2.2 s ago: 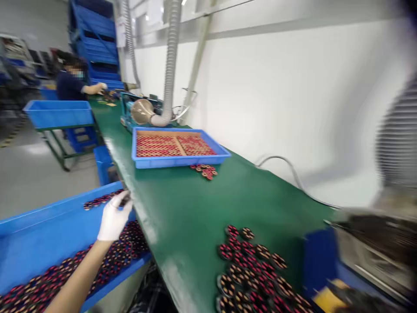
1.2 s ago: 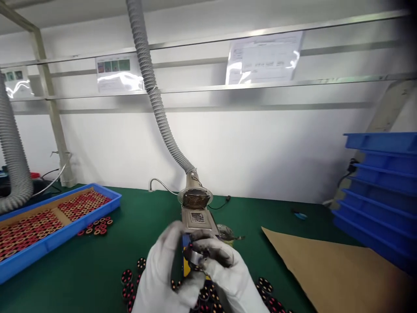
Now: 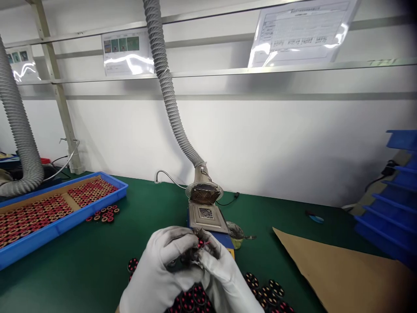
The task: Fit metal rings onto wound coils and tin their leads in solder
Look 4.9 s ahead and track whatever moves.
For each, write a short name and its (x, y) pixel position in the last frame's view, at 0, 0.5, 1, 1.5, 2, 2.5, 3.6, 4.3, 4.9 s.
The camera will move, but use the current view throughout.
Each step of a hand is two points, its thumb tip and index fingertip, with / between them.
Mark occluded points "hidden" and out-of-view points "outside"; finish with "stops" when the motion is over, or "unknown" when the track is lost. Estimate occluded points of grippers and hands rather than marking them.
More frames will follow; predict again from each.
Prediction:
red wound coil with metal ring: (197, 247) (189, 250) (197, 250) (191, 247) (189, 248) (195, 253) (192, 253) (190, 256) (184, 257)
left hand: (193, 261)/(198, 238) (175, 241)/(180, 230) (189, 272)/(194, 236) (183, 254)/(189, 243) (180, 248)/(185, 247) (199, 271)/(198, 248) (179, 253)/(185, 250) (172, 249)/(181, 253) (184, 238)/(189, 235)
right hand: (198, 253)/(195, 234) (193, 254)/(189, 236) (210, 248)/(198, 237) (188, 255)/(189, 239) (188, 253)/(189, 238) (205, 244)/(189, 242) (203, 249)/(190, 241) (191, 262)/(191, 240) (186, 268)/(183, 260)

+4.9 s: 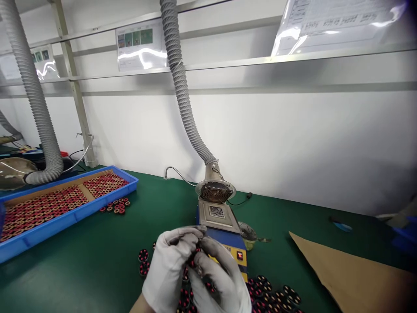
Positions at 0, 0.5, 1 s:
left hand: (197, 234)/(202, 231) (188, 238)/(183, 232) (179, 228)/(179, 215)
right hand: (197, 263)/(196, 255) (197, 259)/(205, 255) (193, 264)/(199, 255)

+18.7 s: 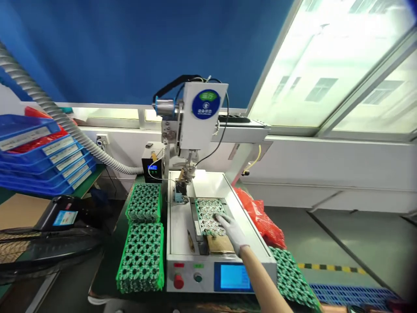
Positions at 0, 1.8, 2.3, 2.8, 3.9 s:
green circuit board panel: hidden (296, 266) (296, 270) (303, 233) (303, 233)
green circuit board panel: (141, 250) (141, 250) (165, 243) (191, 235) (216, 218)

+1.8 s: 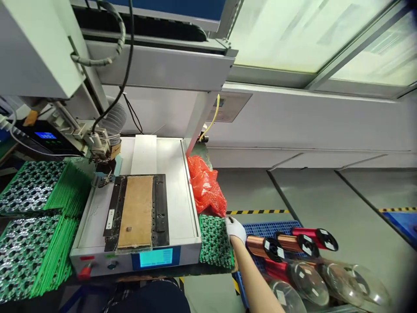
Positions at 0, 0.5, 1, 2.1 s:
green circuit board panel: (216, 241) (216, 243) (200, 248) (200, 248)
green circuit board panel: (25, 256) (43, 253) (67, 248) (137, 205)
right hand: (225, 215)/(227, 216) (218, 225)/(223, 224) (170, 204)/(170, 195) (155, 175)/(159, 172)

